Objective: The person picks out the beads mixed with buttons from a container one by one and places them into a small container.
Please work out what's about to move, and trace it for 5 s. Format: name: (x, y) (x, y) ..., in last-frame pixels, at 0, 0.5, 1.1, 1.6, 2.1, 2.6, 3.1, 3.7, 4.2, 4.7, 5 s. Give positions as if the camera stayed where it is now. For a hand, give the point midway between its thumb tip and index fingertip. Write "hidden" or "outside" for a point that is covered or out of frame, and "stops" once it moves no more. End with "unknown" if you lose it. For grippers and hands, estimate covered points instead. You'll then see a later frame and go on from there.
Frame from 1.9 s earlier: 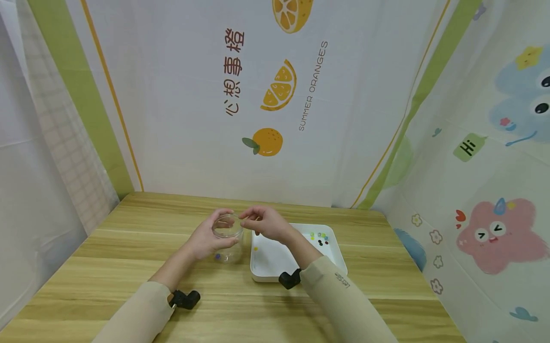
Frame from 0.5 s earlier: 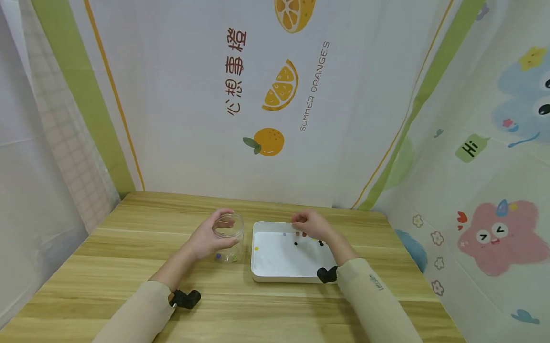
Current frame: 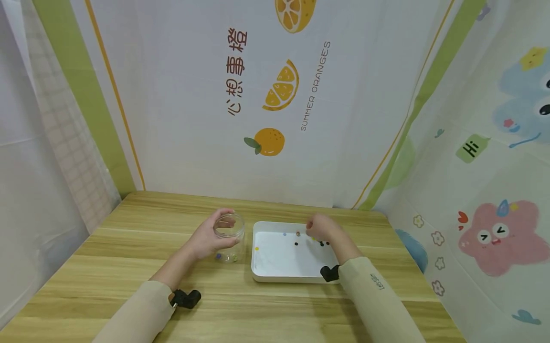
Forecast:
pale translucent bead: hidden hidden hidden hidden hidden hidden hidden (299, 234) (296, 229) (289, 225) (287, 223)
right hand: (304, 232) (306, 237) (305, 239) (305, 239) (305, 240) (307, 243) (303, 242) (298, 239) (293, 235) (286, 228) (283, 225)

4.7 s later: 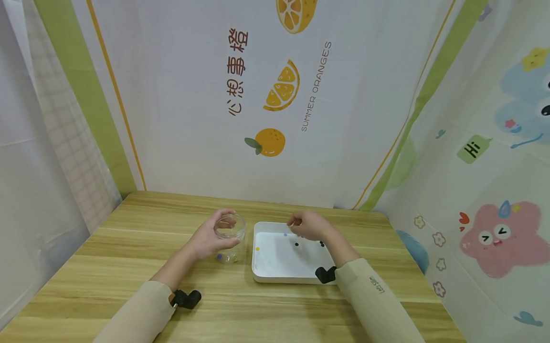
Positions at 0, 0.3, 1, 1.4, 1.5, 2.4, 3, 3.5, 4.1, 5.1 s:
pale translucent bead: (290, 226) (287, 223) (278, 213) (272, 213) (270, 213) (247, 218) (240, 222) hidden hidden hidden
right hand: (286, 229) (283, 226) (274, 215) (267, 215) (266, 215) (243, 220) (237, 224) (237, 225) (239, 225) (278, 220)

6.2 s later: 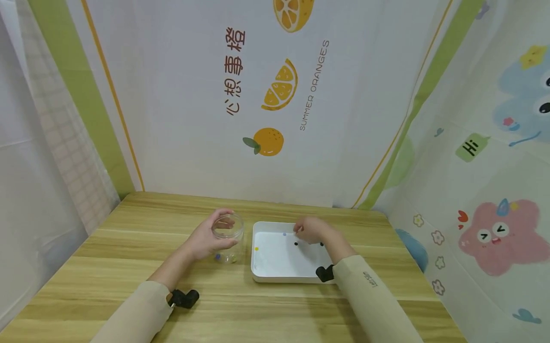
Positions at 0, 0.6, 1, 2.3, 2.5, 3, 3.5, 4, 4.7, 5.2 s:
small brown bead: hidden hidden hidden (293, 238) (290, 236) (285, 230) (279, 227) (274, 222) (260, 216) (249, 217)
right hand: (292, 235) (296, 238) (298, 244) (291, 242) (288, 240) (282, 231) (275, 228) (270, 223) (256, 219) (244, 220)

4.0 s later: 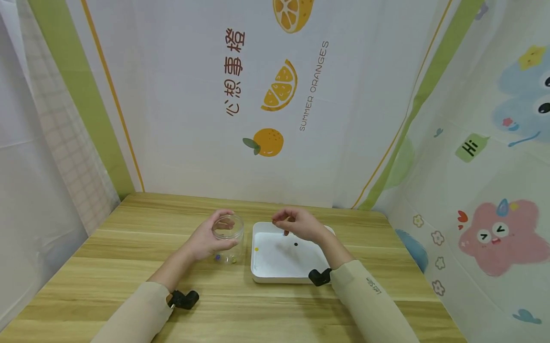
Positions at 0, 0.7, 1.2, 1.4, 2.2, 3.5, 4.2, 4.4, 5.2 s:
small brown bead: (274, 222) (260, 216) (249, 218) (244, 219) hidden hidden hidden hidden hidden
right hand: (270, 224) (256, 219) (244, 220) (240, 222) (236, 227) (285, 217) (312, 231) (316, 235) (315, 235)

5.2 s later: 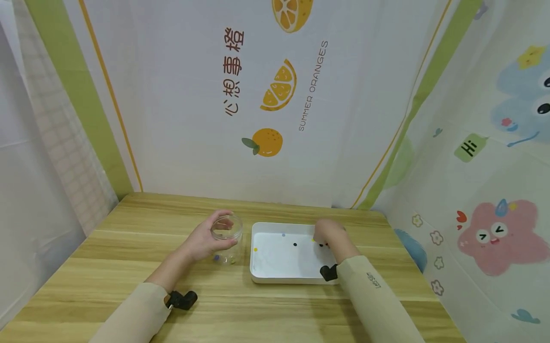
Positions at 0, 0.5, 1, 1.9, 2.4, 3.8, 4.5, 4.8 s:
small green bead: hidden hidden hidden hidden hidden (284, 229) (274, 222) (266, 218)
right hand: (314, 236) (320, 240) (322, 245) (315, 245) (307, 243) (280, 232) (269, 224) (262, 219)

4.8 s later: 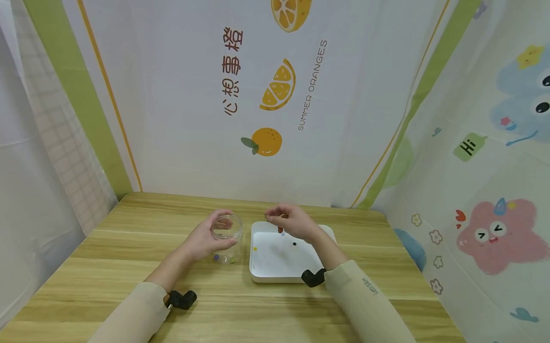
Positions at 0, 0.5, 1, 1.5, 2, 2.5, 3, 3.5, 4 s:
small green bead: (266, 217) (248, 217) (237, 222) hidden hidden hidden hidden hidden hidden
right hand: (261, 219) (243, 219) (234, 225) (236, 225) (260, 224) (283, 227) (299, 233) (314, 243) (322, 246)

